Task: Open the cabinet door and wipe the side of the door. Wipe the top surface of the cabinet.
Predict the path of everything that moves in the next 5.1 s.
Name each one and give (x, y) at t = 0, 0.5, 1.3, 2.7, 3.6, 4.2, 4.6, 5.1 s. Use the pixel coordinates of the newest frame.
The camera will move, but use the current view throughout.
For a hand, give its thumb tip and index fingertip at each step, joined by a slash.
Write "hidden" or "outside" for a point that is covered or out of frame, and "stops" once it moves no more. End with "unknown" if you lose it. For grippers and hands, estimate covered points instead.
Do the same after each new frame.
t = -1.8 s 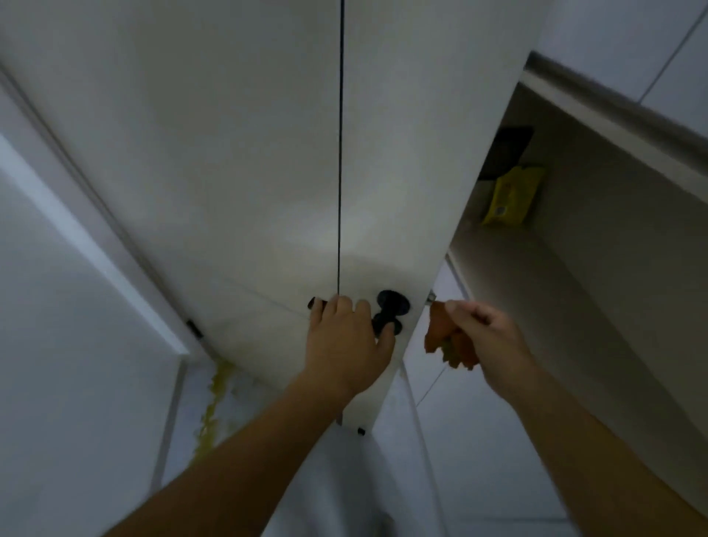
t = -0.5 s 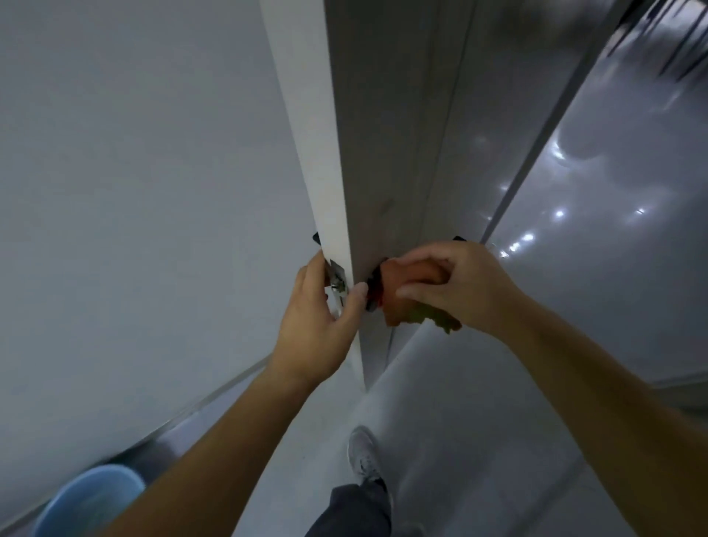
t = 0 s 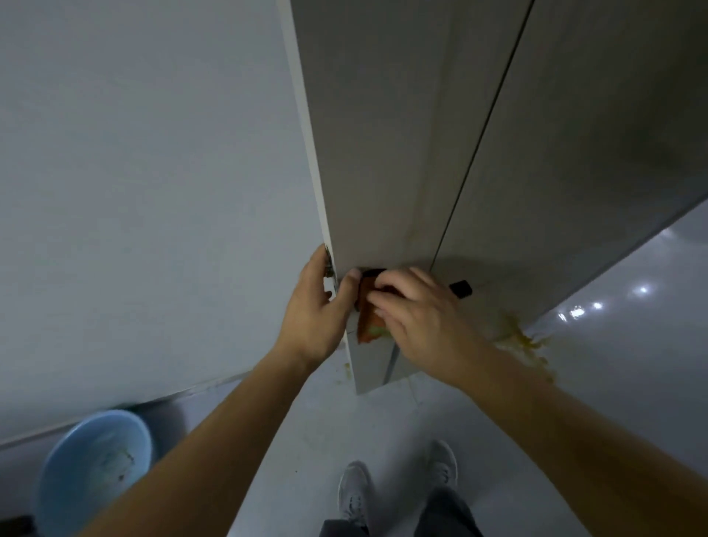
orange cleaning cloth: (372, 311) (363, 285) (421, 239) (494, 226) hidden hidden hidden hidden
light wood door with black handle: (476, 155) (455, 132) (460, 133) (516, 66) hidden hidden hidden hidden
left hand: (354, 266)/(356, 243) (339, 262)/(352, 270) (350, 254)/(355, 258) (360, 203)/(353, 213) unknown
right hand: (380, 307)/(374, 295) (387, 300)/(372, 254) (420, 244)/(409, 234) (504, 206)/(490, 201) unknown

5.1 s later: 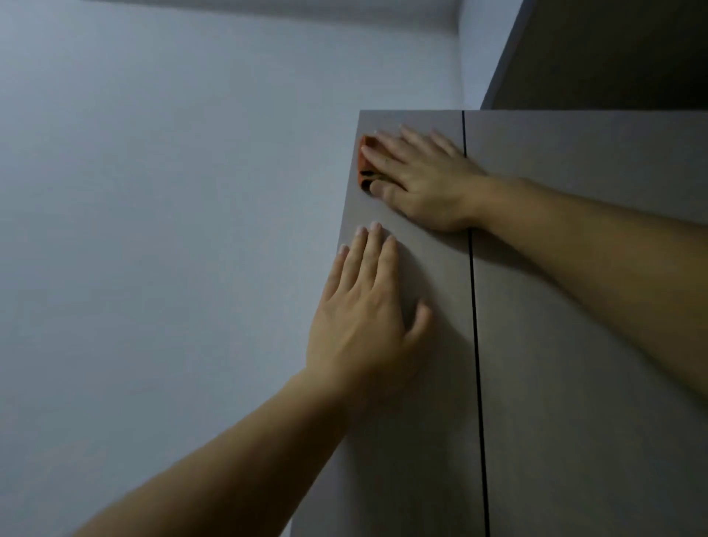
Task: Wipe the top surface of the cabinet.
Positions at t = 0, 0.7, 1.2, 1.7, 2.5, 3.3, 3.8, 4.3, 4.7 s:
orange cleaning cloth: (376, 162) (427, 144) (452, 182) (489, 136) (542, 127) (594, 123) (623, 151) (671, 206) (679, 182)
left hand: (430, 290)/(390, 217) (429, 295)/(397, 223) (438, 298)/(411, 229) (487, 282)/(457, 223) (569, 281)/(519, 215) (608, 289)/(543, 228) (630, 298)/(560, 227) outside/(653, 231) outside/(652, 238)
right hand: (371, 183)/(364, 140) (416, 167)/(420, 125) (456, 207)/(439, 158) (486, 159)/(479, 118) (536, 146)/(534, 107) (582, 145)/(586, 103) (615, 172)/(610, 124) (683, 242)/(640, 186) (693, 210)/(664, 156)

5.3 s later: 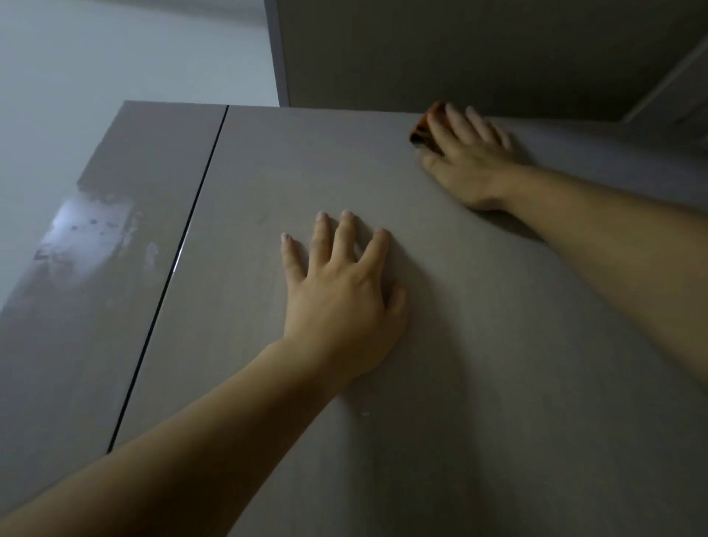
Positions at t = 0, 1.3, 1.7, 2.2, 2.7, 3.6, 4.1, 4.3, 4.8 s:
orange cleaning cloth: (430, 128) (489, 179) (521, 169) (611, 136) (633, 167) outside (700, 225) (665, 329) (591, 240)
left hand: (405, 277)/(385, 218) (524, 296)/(491, 241) (540, 295)/(492, 243) (635, 300)/(572, 246) (679, 321)/(615, 252) (686, 326)/(624, 253) (677, 330)/(608, 252) (613, 331)/(542, 263) (576, 334)/(542, 264)
right hand: (418, 150)/(428, 113) (493, 204)/(478, 158) (525, 194)/(510, 151) (604, 157)/(603, 122) (637, 201)/(615, 149) outside/(668, 207) outside/(669, 209) (701, 393)/(629, 319) (610, 282)/(569, 223)

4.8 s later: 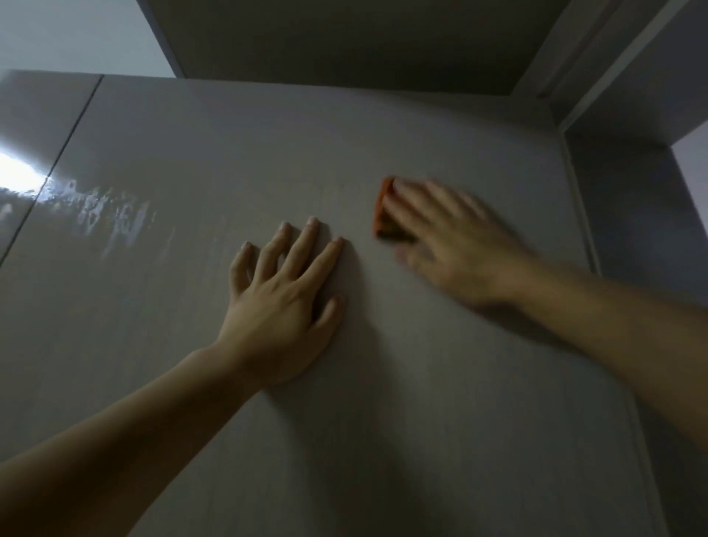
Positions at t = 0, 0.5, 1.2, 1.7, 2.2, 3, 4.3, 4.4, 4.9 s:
orange cleaning cloth: (396, 208) (360, 168) (298, 205) (242, 194) (131, 193) outside outside outside (70, 275)
left hand: (341, 291)/(338, 230) (279, 288)/(262, 227) (245, 296)/(238, 227) (125, 302)/(144, 237) outside/(33, 251) outside outside outside outside
right hand: (397, 247)/(390, 193) (350, 199)/(357, 150) (295, 239)/(294, 186) (223, 228)/(254, 178) (103, 229)/(144, 177) outside outside outside (50, 322)/(84, 263)

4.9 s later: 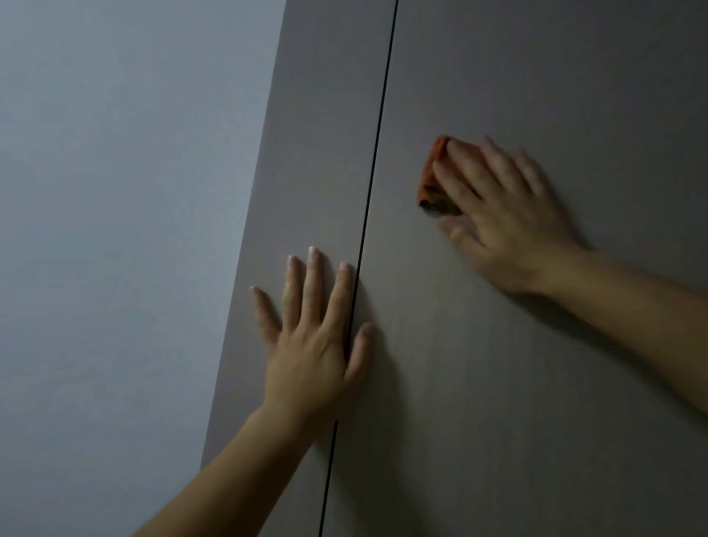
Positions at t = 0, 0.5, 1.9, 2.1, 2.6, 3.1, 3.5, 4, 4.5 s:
orange cleaning cloth: (447, 176) (528, 201) outside outside outside outside outside outside (700, 443)
left hand: (368, 322)/(342, 263) (438, 336)/(420, 269) outside/(705, 303) outside outside outside outside outside/(680, 410) (627, 464)/(592, 386)
right hand: (442, 219)/(441, 166) (520, 249)/(528, 185) outside outside outside outside outside outside (706, 499)/(679, 419)

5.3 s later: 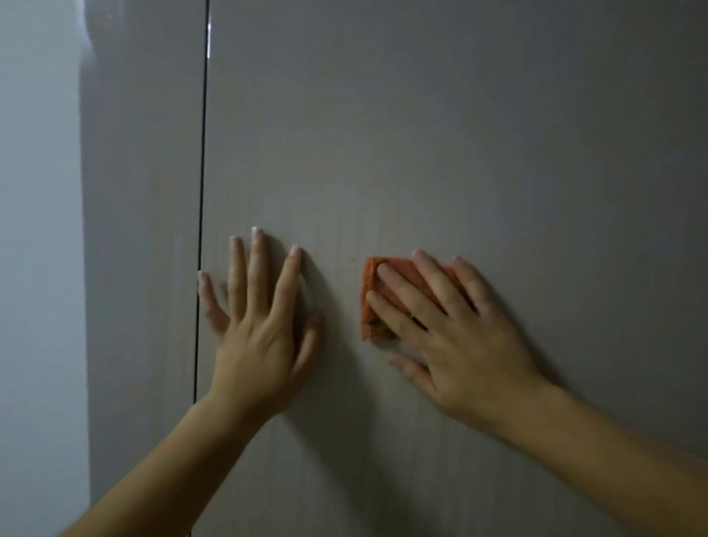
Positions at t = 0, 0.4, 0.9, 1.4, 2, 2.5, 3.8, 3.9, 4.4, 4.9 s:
orange cleaning cloth: (400, 297) (335, 298) (252, 273) (176, 237) (150, 278) (156, 352) (305, 397) (320, 363) (386, 349) (461, 346)
left hand: (316, 316)/(292, 250) (254, 317)/(235, 253) (180, 314)/(149, 254) (162, 347)/(128, 292) (168, 406)/(123, 354) (171, 433)/(118, 392) (241, 423)/(203, 360) (259, 426)/(221, 359) (309, 430)/(253, 363) (364, 429)/(321, 357)
right hand: (394, 347)/(379, 280) (333, 347)/(315, 283) (256, 316)/(235, 259) (182, 271)/(163, 218) (163, 316)/(137, 270) (175, 382)/(135, 343) (307, 431)/(281, 381) (323, 396)/(300, 344) (385, 392)/(373, 332) (456, 392)/(454, 331)

